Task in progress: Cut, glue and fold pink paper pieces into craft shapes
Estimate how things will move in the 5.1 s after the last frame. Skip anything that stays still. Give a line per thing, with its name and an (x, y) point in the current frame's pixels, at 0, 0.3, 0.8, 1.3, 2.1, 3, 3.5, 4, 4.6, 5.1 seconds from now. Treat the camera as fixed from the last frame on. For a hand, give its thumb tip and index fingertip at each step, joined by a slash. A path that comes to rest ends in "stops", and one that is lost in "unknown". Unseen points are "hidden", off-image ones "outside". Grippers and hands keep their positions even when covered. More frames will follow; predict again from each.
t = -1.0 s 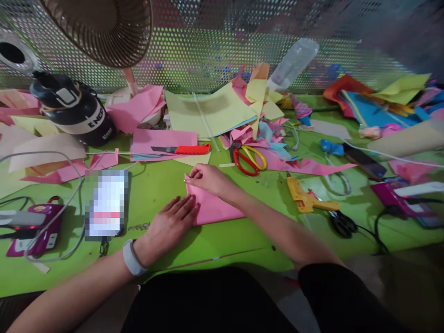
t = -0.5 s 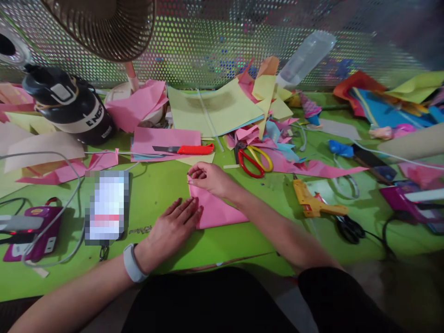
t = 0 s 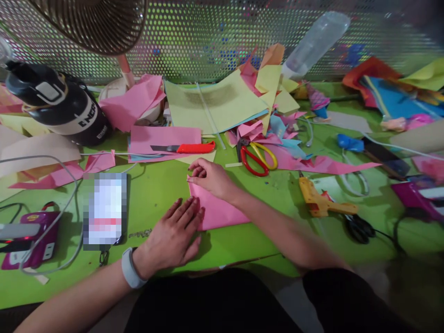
pink folded paper triangle: (214, 211) (213, 210) (213, 210) (213, 204) (212, 203) (216, 205) (214, 206) (213, 212) (233, 194) (231, 187)
left hand: (202, 238)/(205, 211) (209, 244)/(205, 211) (209, 243)/(207, 210) (210, 248)/(212, 211) (208, 245)/(216, 211) (228, 279)/(227, 222) (206, 241)/(197, 204) (210, 225)/(204, 225) (226, 218)/(213, 194) (208, 207)/(209, 208)
right hand: (187, 180)/(189, 172) (187, 179)/(188, 170) (188, 177)/(187, 170) (191, 169)/(191, 164) (220, 265)/(220, 210) (240, 264)/(245, 212) (242, 260)/(252, 216) (244, 253)/(248, 211) (253, 238)/(259, 202) (259, 230)/(276, 197)

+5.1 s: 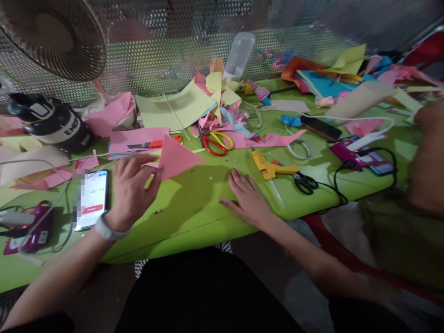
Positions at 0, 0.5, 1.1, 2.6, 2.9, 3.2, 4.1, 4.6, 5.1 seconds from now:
pink folded paper triangle: (176, 158) (178, 180) (183, 181) (184, 181) stops
left hand: (161, 175)/(163, 176) (191, 200)/(194, 199) (172, 201)/(184, 196) (171, 196)/(165, 197) (170, 194)/(163, 196) (169, 192)/(161, 196) (195, 227)/(188, 187) (195, 226)/(188, 186) (194, 223)/(192, 187)
right hand: (222, 200)/(229, 170) (207, 203)/(190, 195) (215, 191)/(201, 189) (197, 190)/(204, 193) (194, 192)/(204, 193) (195, 191)/(204, 193) (197, 192)/(204, 194) (202, 192)/(208, 193) (221, 186)/(228, 190)

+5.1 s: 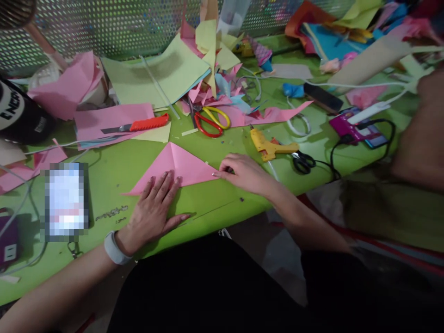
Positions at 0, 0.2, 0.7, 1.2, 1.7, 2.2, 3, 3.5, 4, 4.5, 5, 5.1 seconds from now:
right hand: (216, 173)/(222, 176) (221, 171)/(227, 174) (180, 216)/(179, 178) (181, 219)/(180, 181) (182, 219)/(180, 181) (180, 219)/(178, 179) (181, 220)/(178, 180) (180, 221)/(178, 181) (180, 220)/(178, 180) (213, 203)/(217, 164) (209, 192)/(215, 165) (197, 190)/(206, 181)

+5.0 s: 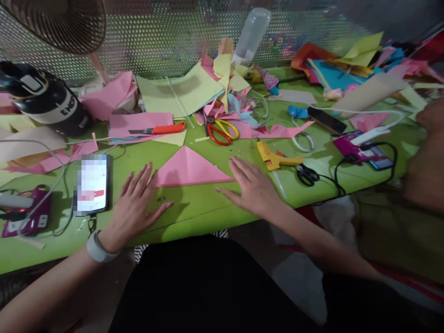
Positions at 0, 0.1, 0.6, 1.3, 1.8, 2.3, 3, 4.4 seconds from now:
left hand: (169, 201)/(159, 174) (176, 192)/(170, 186) (185, 186)/(175, 189) (189, 187)/(173, 187) (192, 190)/(173, 190) (156, 191)/(139, 195) (165, 189)/(177, 186) (173, 179)/(170, 181)
right hand: (217, 188)/(224, 166) (206, 185)/(215, 180) (186, 187)/(199, 188) (233, 183)/(251, 180) (190, 188)/(204, 187) (191, 189)/(205, 189) (201, 183)/(197, 186) (195, 177)/(196, 178)

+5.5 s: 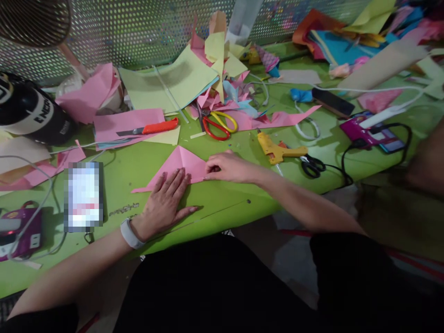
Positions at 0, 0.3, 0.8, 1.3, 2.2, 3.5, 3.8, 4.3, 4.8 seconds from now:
left hand: (197, 210)/(193, 174) (196, 209)/(194, 175) (196, 209)/(193, 175) (194, 207)/(192, 174) (197, 212)/(190, 179) (183, 217)/(166, 177) (171, 220)/(150, 180) (178, 187)/(168, 182) (182, 179)/(175, 187)
right hand: (205, 178)/(209, 178) (224, 172)/(229, 174) (194, 204)/(192, 172) (190, 211)/(191, 178) (192, 213)/(192, 181) (212, 207)/(215, 171) (218, 205)/(220, 171) (217, 204)/(218, 171) (231, 195)/(232, 169)

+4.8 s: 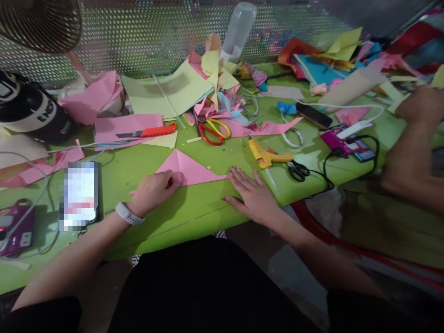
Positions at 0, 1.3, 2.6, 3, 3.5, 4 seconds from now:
left hand: (179, 180)/(171, 188) (182, 185)/(170, 187) (180, 191)/(165, 193) (149, 199)/(129, 206) (175, 200)/(170, 182) (191, 223)/(185, 180)
right hand: (225, 196)/(226, 172) (199, 188)/(213, 186) (189, 187)/(202, 187) (190, 189)/(202, 188) (188, 190)/(202, 188) (193, 186)/(206, 186)

